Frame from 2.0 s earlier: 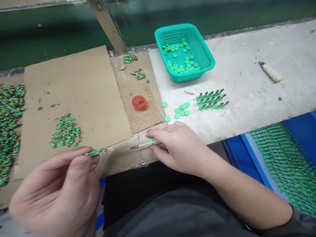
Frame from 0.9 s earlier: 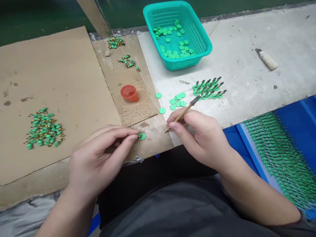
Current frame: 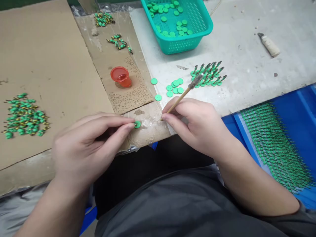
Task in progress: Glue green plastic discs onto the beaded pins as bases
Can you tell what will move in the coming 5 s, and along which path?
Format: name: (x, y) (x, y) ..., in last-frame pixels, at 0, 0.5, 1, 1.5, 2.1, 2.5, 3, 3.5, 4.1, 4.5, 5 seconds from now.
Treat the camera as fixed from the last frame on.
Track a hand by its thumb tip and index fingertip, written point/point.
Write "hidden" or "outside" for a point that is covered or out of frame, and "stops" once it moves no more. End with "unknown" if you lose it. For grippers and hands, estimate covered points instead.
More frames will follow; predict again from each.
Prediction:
wooden glue applicator stick: (182, 97) (149, 80) (141, 84) (136, 86) (152, 96) (142, 99) (186, 106) (184, 110) (180, 105) (152, 103) (143, 112)
green and gold beaded pin: (136, 123) (136, 124) (136, 125) hidden hidden hidden (118, 136) (81, 166) (136, 128) (140, 130) (141, 129)
green plastic disc: (138, 124) (138, 124) (138, 124) hidden hidden hidden (128, 138) (108, 170) (140, 128) stops
right hand: (164, 115)/(166, 124) (134, 118)/(144, 126) (129, 119)/(138, 129) (130, 119)/(137, 128) (130, 124)/(143, 133) (127, 125)/(134, 132) (156, 122)/(166, 123) (158, 124)/(163, 129) (158, 123)/(162, 128) (137, 124)/(145, 133) (133, 128)/(136, 133)

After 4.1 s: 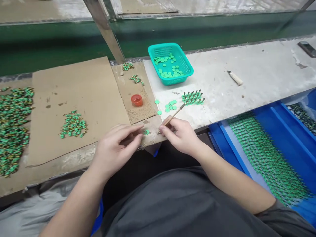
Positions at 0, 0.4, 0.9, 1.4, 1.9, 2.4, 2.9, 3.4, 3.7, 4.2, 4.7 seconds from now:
wooden glue applicator stick: (173, 117) (156, 115) (150, 121) (159, 120) (151, 125) (161, 121) (211, 136) (233, 129) (239, 128) (213, 130) (176, 139)
green and gold beaded pin: (145, 131) (147, 133) (147, 133) (148, 133) (147, 133) (147, 133) (149, 129) (188, 111) (205, 102) (204, 105) (204, 105)
green plastic disc: (147, 132) (148, 133) (148, 133) (148, 133) (148, 133) (148, 133) (150, 130) (187, 113) (204, 105) (202, 107) (202, 107)
left hand: (142, 135)/(146, 129) (144, 134)/(147, 134) (145, 134)/(145, 134) (143, 134)/(146, 135) (144, 134)/(145, 135) (143, 134)/(146, 133) (149, 133)/(146, 133) (207, 102)/(202, 103) (198, 108)/(193, 107) (161, 118)/(158, 122) (145, 126)/(147, 126)
right hand: (159, 128)/(161, 132) (146, 128)/(150, 135) (144, 130)/(144, 134) (147, 130)/(152, 137) (144, 132)/(146, 137) (151, 130)/(153, 136) (196, 139)/(194, 145) (223, 129)/(220, 135) (228, 129)/(225, 135) (204, 137)/(205, 146) (172, 150)/(177, 159)

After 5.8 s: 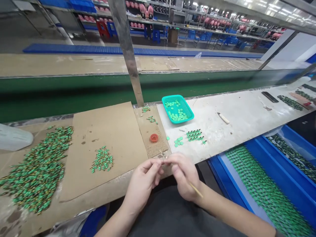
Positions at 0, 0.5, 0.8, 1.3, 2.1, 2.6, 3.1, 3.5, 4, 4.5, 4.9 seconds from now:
wooden glue applicator stick: (184, 178) (175, 126) (166, 127) (164, 128) (163, 129) (182, 154) (181, 161) (181, 160) (180, 159) (171, 130) (162, 125)
green plastic disc: (172, 146) (172, 146) (172, 146) (172, 146) (172, 146) (164, 162) stops
left hand: (160, 161)/(163, 170) (160, 169)/(162, 166) (160, 169)/(160, 167) (160, 169)/(159, 168) (160, 170)/(159, 171) (159, 165)/(160, 161) (160, 163)/(161, 163) (160, 164)/(161, 162) (160, 164)/(161, 162) (160, 163)/(161, 163) (160, 163)/(160, 165)
right hand: (172, 164)/(165, 161) (164, 130)/(165, 134) (154, 132)/(159, 138) (154, 133)/(159, 140) (153, 134)/(159, 140) (167, 154)/(168, 157) (165, 161)/(166, 165) (165, 161)/(166, 165) (165, 160)/(166, 165) (159, 136)/(161, 140) (153, 133)/(157, 138)

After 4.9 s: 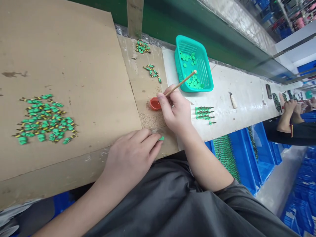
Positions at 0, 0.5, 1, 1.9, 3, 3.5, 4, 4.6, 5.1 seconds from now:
wooden glue applicator stick: (179, 85) (187, 88) (194, 139) (188, 142) (190, 137) (191, 132) (196, 146) (177, 161) (190, 164)
left hand: (159, 141)/(157, 142) (159, 140)/(157, 142) (159, 141)/(157, 141) (159, 141)/(158, 140) (159, 142)/(156, 143) (160, 143)/(156, 144) (161, 142)/(157, 142) (119, 149)/(127, 142) outside
right hand: (159, 94)/(161, 104) (164, 96)/(166, 107) (171, 137)/(171, 145) (166, 139)/(167, 147) (170, 138)/(169, 142) (172, 136)/(170, 138) (178, 135)/(174, 134) (164, 146)/(163, 148) (173, 148)/(174, 152)

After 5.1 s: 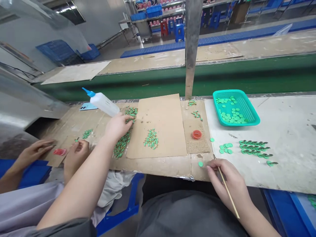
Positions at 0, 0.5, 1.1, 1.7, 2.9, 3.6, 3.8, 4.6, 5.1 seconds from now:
wooden glue applicator stick: (226, 188) (223, 177) (238, 176) (238, 180) (219, 172) (235, 155) (235, 154) (226, 154) (210, 147)
green and gold beaded pin: hidden hidden (205, 168) (205, 168) (196, 158) (203, 158) stops
right hand: (210, 167)/(210, 171) (210, 165)/(208, 164) (209, 171)/(214, 168) (206, 173)/(215, 170) (217, 164)/(207, 153) (231, 158)/(228, 150) (231, 157)/(226, 151) (220, 159)/(216, 161) (206, 155)/(207, 162)

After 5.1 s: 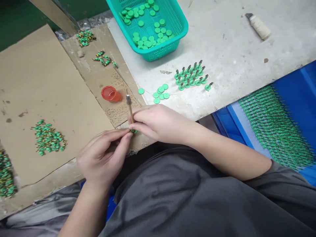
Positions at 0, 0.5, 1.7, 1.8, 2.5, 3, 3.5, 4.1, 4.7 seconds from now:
wooden glue applicator stick: (130, 111) (128, 113) (138, 118) (138, 118) (125, 118) (139, 121) (130, 128) (158, 114) (155, 117)
green plastic disc: (134, 132) (134, 132) hidden hidden hidden hidden hidden (111, 156) (67, 205)
green and gold beaded pin: (132, 131) (132, 131) (131, 130) (131, 130) hidden hidden hidden (97, 152) (36, 203)
left hand: (128, 136)/(128, 133) (129, 137)/(130, 132) (129, 135)/(129, 134) (129, 135)/(129, 134) (129, 135)/(130, 134) (128, 134)/(130, 134) (128, 135)/(129, 135) (91, 150)/(97, 152) unknown
right hand: (127, 126)/(135, 133) (127, 127)/(135, 134) (131, 130)/(131, 134) (130, 130)/(130, 134) (127, 129)/(130, 134) (129, 132)/(131, 134) (127, 133)/(128, 137) (141, 128)/(143, 132) (139, 128)/(140, 132)

